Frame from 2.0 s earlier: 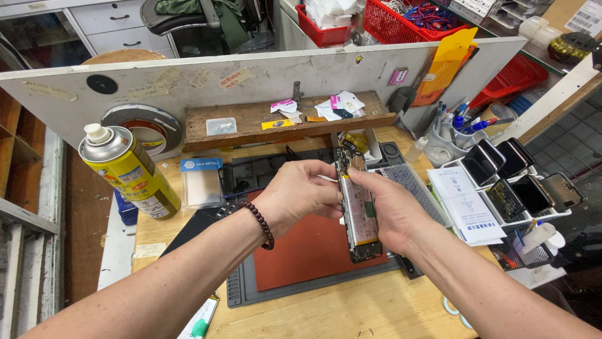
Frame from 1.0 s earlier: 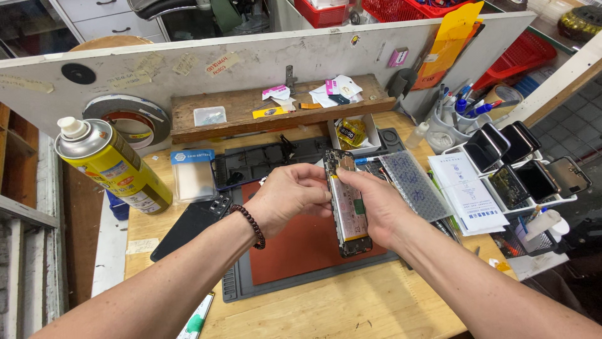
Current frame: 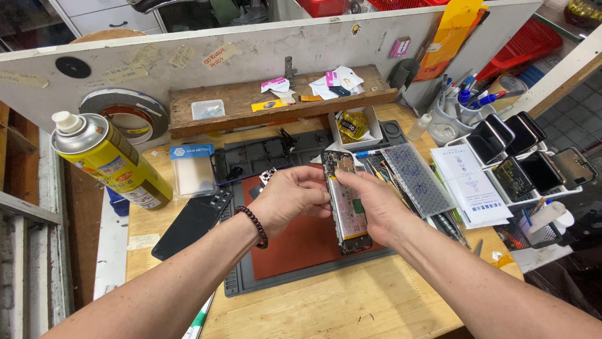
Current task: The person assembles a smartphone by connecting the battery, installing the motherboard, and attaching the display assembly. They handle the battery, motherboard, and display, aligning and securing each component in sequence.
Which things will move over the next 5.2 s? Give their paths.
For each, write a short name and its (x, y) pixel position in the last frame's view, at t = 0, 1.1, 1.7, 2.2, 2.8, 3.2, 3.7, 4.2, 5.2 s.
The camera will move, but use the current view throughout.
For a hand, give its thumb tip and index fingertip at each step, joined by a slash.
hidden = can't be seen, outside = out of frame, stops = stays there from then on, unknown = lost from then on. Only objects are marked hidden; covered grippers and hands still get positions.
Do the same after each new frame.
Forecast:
opened smartphone body: (346, 202) (323, 173) (298, 186) (296, 182) (301, 187) (304, 186) (304, 184) (301, 185) (327, 193)
white phone battery with green tab: (349, 207) (319, 182) hidden hidden hidden hidden hidden hidden (325, 201)
left hand: (330, 195)/(334, 180) (335, 198)/(318, 154) (295, 168)/(314, 172) (293, 169)/(315, 172) (294, 173)/(321, 173) (296, 167)/(326, 170) (298, 166)/(326, 170) (294, 168)/(324, 170) (319, 179)/(320, 173)
right hand: (340, 172)/(340, 181) (352, 160)/(324, 170) (346, 173)/(328, 186) (339, 176)/(325, 187) (339, 154)/(346, 153) (352, 175)/(347, 178) (344, 179)/(340, 182) (334, 211)/(344, 195) (346, 180)/(337, 177)

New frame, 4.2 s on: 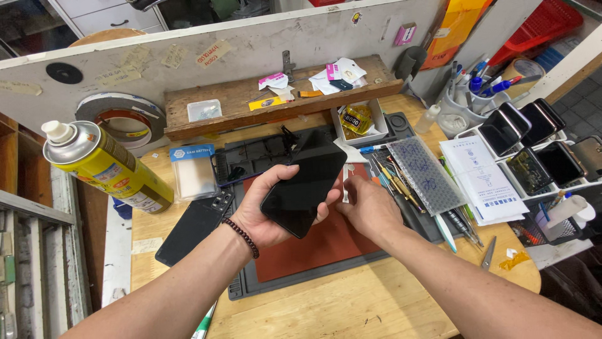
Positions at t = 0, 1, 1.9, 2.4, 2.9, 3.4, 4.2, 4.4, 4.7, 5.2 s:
opened smartphone body: (304, 185) (332, 191) (336, 187) (338, 189) (341, 190) (340, 192) (339, 195) (341, 195) (359, 187) (359, 192)
white phone battery with green tab: hidden (330, 199) (335, 199) (338, 201) (341, 201) (340, 203) (341, 206) (342, 204) hidden hidden
left hand: (296, 167)/(327, 168) (323, 176)/(324, 170) (326, 164)/(333, 171) (328, 165)/(335, 173) (330, 164)/(337, 170) (330, 167)/(339, 169) (330, 169)/(339, 171) (333, 169)/(341, 173) (352, 178)/(362, 167) (353, 182)/(360, 176)
right hand: (340, 208)/(350, 191) (351, 176)/(342, 174) (346, 166)/(338, 163) (348, 166)/(340, 164) (347, 164)/(341, 161) (347, 166)/(339, 164) (345, 170)/(337, 168) (348, 167)/(339, 163) (365, 162)/(348, 165) (369, 161)/(356, 163)

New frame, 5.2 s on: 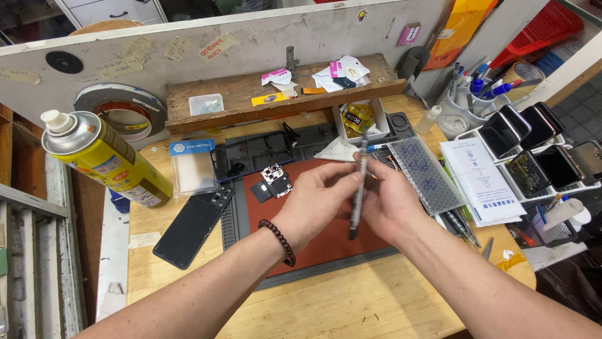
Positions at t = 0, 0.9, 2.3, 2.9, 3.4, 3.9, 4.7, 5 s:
opened smartphone body: (358, 190) (339, 175) (342, 185) (331, 197) (328, 197) (326, 201) (336, 192) (347, 203)
left hand: (353, 181)/(361, 175) (332, 167)/(330, 156) (317, 174)/(309, 136) (317, 196)/(320, 177) (311, 195)/(310, 185) (305, 196)/(308, 187) (320, 191)/(316, 183) (323, 192)/(319, 181)
right hand: (369, 160)/(356, 162) (350, 164)/(339, 160) (339, 201)/(331, 179) (334, 215)/(323, 193) (336, 216)/(324, 193) (336, 217)/(321, 195) (345, 210)/(340, 199) (344, 194)/(343, 196)

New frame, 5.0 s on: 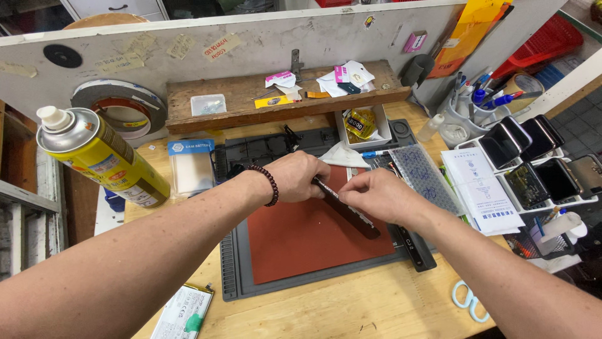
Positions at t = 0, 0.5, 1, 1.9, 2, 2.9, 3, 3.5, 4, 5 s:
opened smartphone body: (346, 208) (348, 207) (353, 206) (354, 205) (354, 205) (333, 190) (335, 191) (335, 197) (331, 198) (338, 199)
left hand: (322, 197)/(318, 185) (323, 198)/(319, 187) (328, 194)/(326, 180) (327, 195)/(324, 181) (327, 193)/(324, 179) (325, 178)/(336, 173) (327, 178)/(338, 173) (330, 181)/(340, 180) (327, 185)/(337, 185) (333, 186)/(342, 183)
right hand: (343, 199)/(342, 201) (349, 196)/(347, 202) (348, 189)/(355, 194) (347, 190)/(353, 195) (347, 193)/(356, 199) (348, 167)/(351, 139) (349, 166)/(353, 135) (348, 174)/(343, 141) (350, 177)/(340, 146) (347, 173)/(347, 144)

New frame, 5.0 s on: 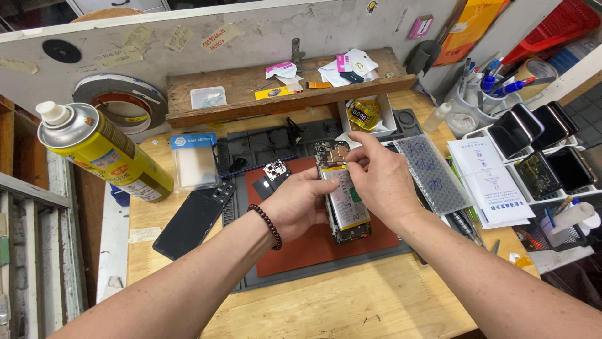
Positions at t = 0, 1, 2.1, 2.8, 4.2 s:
opened smartphone body: (342, 191) (338, 197) (325, 198) (323, 199) (321, 192)
white phone battery with green tab: (346, 198) (341, 204) (327, 199) (321, 199) (357, 183)
left hand: (337, 179)/(346, 175) (331, 184)/(343, 182) (329, 206)/(310, 180) (319, 227)/(296, 201) (318, 237)/(302, 173)
right hand: (351, 164)/(351, 136) (349, 169)/(336, 139) (351, 201)/(349, 192) (338, 202)/(343, 185) (369, 160)/(372, 146)

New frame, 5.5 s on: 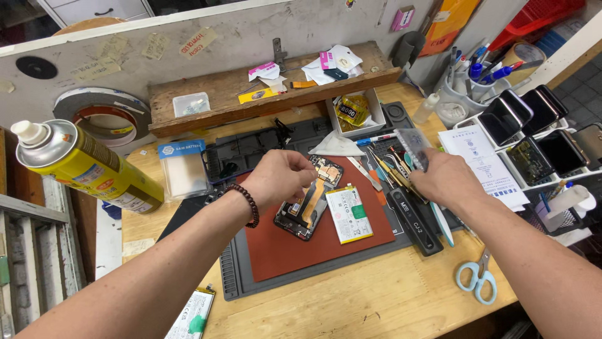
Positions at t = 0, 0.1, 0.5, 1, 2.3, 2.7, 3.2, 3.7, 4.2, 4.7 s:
bubble wrap sleeve: (416, 151) (426, 139) (353, 154) (322, 139) (355, 148) (439, 125) (433, 149) stops
replacement display panel with flex cable: hidden hidden (353, 155) (323, 140) (314, 158) (295, 156) (303, 158) (331, 160) stops
left hand: (315, 175)/(313, 179) (304, 168)/(303, 173) (321, 135)/(328, 133) (268, 127)/(291, 129) (268, 153)/(284, 152) (252, 152)/(266, 153) (271, 155)/(278, 150) (298, 138)/(310, 141) (327, 159)/(336, 152) (326, 159)/(335, 155)
right hand: (418, 175)/(427, 158) (434, 158)/(440, 152) (373, 150)/(361, 149) (375, 154)/(369, 155) (408, 136)/(404, 140) (483, 145)/(488, 136) (468, 165)/(508, 153) (358, 170)/(353, 170) (353, 167)/(355, 140) (346, 174)/(341, 152)

